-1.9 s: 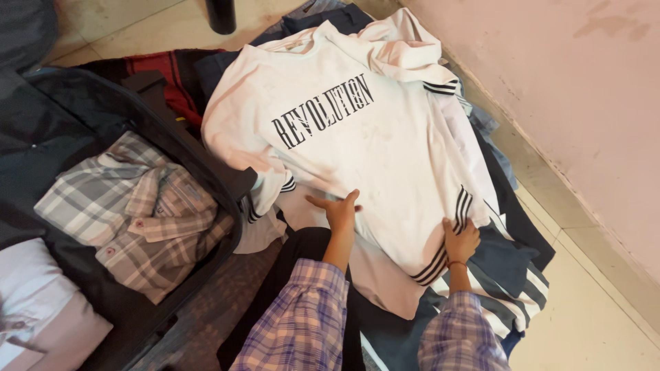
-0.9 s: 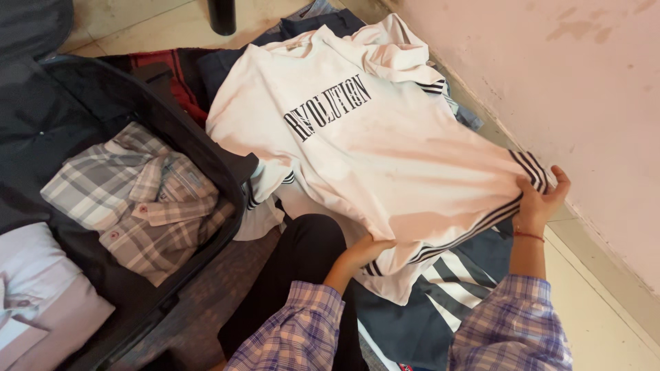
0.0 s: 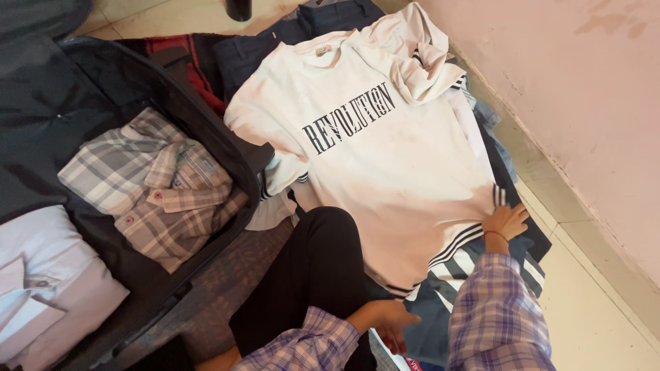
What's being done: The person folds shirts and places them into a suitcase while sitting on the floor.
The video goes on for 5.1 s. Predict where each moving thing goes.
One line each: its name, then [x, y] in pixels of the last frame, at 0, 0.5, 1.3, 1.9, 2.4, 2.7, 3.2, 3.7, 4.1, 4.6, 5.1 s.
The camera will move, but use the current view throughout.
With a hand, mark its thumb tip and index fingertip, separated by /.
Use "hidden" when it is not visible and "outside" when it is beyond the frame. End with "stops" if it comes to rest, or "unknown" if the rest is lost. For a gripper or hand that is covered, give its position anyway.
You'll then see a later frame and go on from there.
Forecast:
white REVOLUTION sweatshirt: [371, 158] [367, 155] [368, 156] [356, 145] [327, 154] [325, 155] [360, 156] [361, 155] [338, 185] stops
pale lavender collared shirt: [45, 280] [45, 280] [45, 280] [45, 280] [45, 280] [45, 280] [45, 280] [45, 280] [45, 280] [17, 279] [72, 254]
left hand: [419, 311]/[410, 327] [361, 261]/[358, 249] [357, 254]/[354, 246] [376, 247]/[374, 241] [391, 235]/[387, 232] [389, 236]/[386, 233] [393, 241]/[390, 233] [393, 285]/[394, 269] outside/[278, 328] outside [61, 260]/outside
right hand: [499, 211]/[506, 208] [414, 119]/[427, 102] [444, 24]/outside [286, 178]/[288, 167] [281, 194]/[268, 186] [301, 240]/[266, 214] [287, 223]/[274, 194] [277, 191]/[280, 184] [311, 152]/[316, 152] [109, 293]/[90, 283] [131, 239]/[122, 222]

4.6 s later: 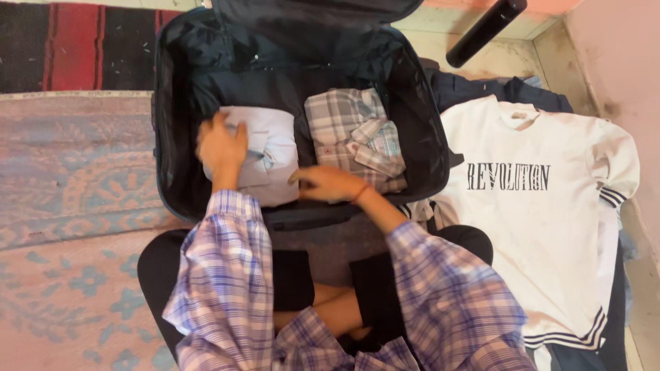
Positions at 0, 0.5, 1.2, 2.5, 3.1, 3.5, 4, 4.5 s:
pale lavender collared shirt: [258, 155] [272, 162] [281, 165] [366, 148] [360, 155] [355, 129] [354, 132] [354, 149]
left hand: [243, 117]/[231, 107] [266, 161]/[224, 148] [283, 159]/[292, 142] [339, 145]/[321, 123] [327, 157]/[313, 146] [325, 150]/[317, 123] [326, 154]/[324, 138] [336, 203]/[341, 198]
right hand: [298, 196]/[290, 183] [311, 175]/[311, 161] [303, 164]/[320, 100] [401, 140]/[411, 130] [392, 164]/[418, 134] [402, 144]/[406, 121] [383, 156]/[388, 138] [406, 139]/[396, 155]

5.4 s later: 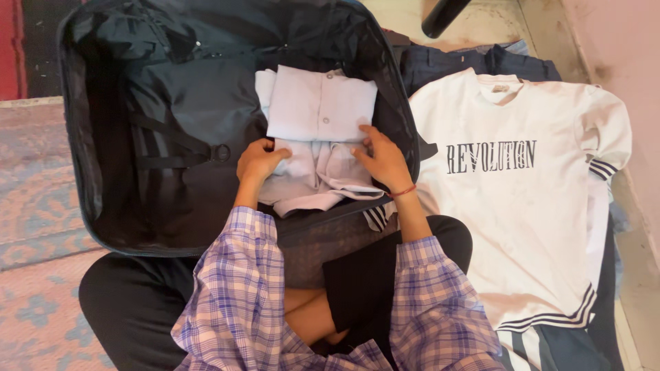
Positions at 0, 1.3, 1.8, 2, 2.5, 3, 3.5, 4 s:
pale lavender collared shirt: [320, 139] [315, 146] [321, 139] [315, 121] [309, 120] [310, 114] [317, 166] [316, 191]
left hand: [288, 151]/[275, 149] [280, 140]/[287, 148] [263, 134]/[261, 118] [283, 142]/[267, 134] [292, 161]/[271, 169] [299, 167]/[284, 176] [294, 185]/[287, 164] [292, 278]/[281, 256]
right hand: [353, 155]/[359, 132] [362, 147]/[360, 124] [364, 92]/[367, 100] [371, 54]/[364, 46] [355, 158]/[361, 138] [348, 177]/[348, 136] [391, 222]/[385, 202] [381, 277]/[373, 256]

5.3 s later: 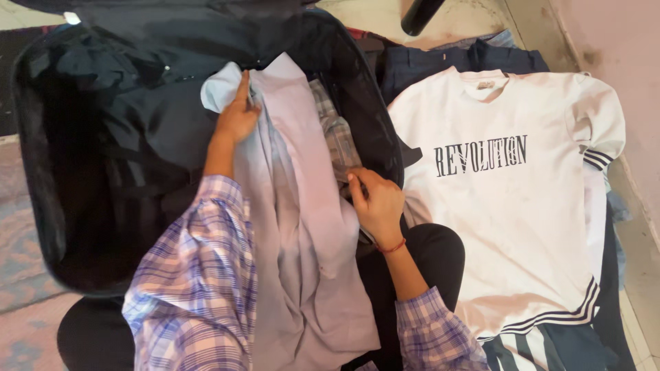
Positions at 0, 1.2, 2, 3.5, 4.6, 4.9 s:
pale lavender collared shirt: [294, 206] [304, 196] [309, 199] [287, 216] stops
left hand: [259, 108]/[244, 70] [245, 75]/[224, 59] [303, 125]/[315, 114] [270, 189]/[275, 134] [291, 205]/[294, 182] [291, 203]/[295, 182]
right hand: [351, 174]/[349, 174] [351, 165]/[350, 167] [350, 167]/[349, 170] [342, 179]/[339, 179] stops

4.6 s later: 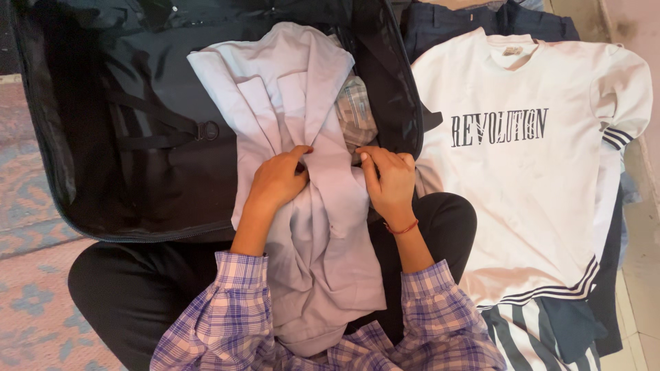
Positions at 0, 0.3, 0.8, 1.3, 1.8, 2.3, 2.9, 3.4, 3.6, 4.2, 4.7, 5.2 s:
pale lavender collared shirt: [304, 183] [305, 184] [303, 180] [316, 182] stops
left hand: [306, 173]/[310, 149] [305, 171]/[311, 149] [307, 151]/[318, 140] [329, 165]/[316, 133] [324, 163]/[313, 144] [324, 168]/[314, 150] [325, 173]/[314, 157] [320, 170]/[311, 154] [320, 169]/[311, 154] [320, 169]/[311, 151] [292, 165]/[316, 144] [300, 165]/[317, 132]
right hand: [364, 153]/[359, 153] [365, 151]/[360, 151] [333, 225]/[347, 215] [406, 207]/[419, 189] [409, 131]/[421, 108] [338, 61]/[342, 49] [358, 3]/outside [415, 207]/[423, 189] [380, 271]/[403, 244] [412, 293]/[403, 280] [344, 173]/[344, 154] [340, 158]/[335, 157]

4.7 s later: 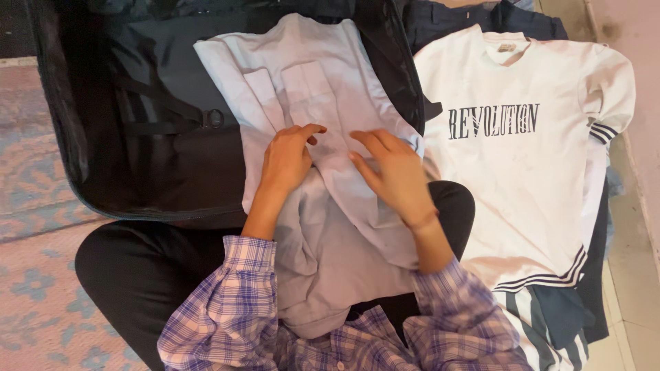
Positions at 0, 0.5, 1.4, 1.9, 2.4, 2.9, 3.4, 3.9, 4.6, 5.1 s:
pale lavender collared shirt: [325, 173] [325, 171] [329, 171] [320, 175] [312, 175] [308, 174] [308, 171] [306, 171] [306, 166] [301, 171]
left hand: [300, 150]/[324, 130] [307, 151]/[326, 119] [262, 128]/[267, 102] [235, 111]/[246, 96] [205, 124]/[231, 109] [237, 137]/[201, 91] [252, 139]/[236, 134] [211, 145]/[222, 104] [183, 123]/[185, 95] [176, 118]/[188, 96]
right hand: [354, 156]/[355, 138] [349, 142]/[344, 142] [291, 236]/[301, 229] [252, 281]/[244, 255] [240, 305]/[222, 288] [235, 309]/[221, 293] [213, 246]/[207, 219] [200, 269]/[191, 237] [283, 293]/[270, 284] [351, 151]/[348, 149]

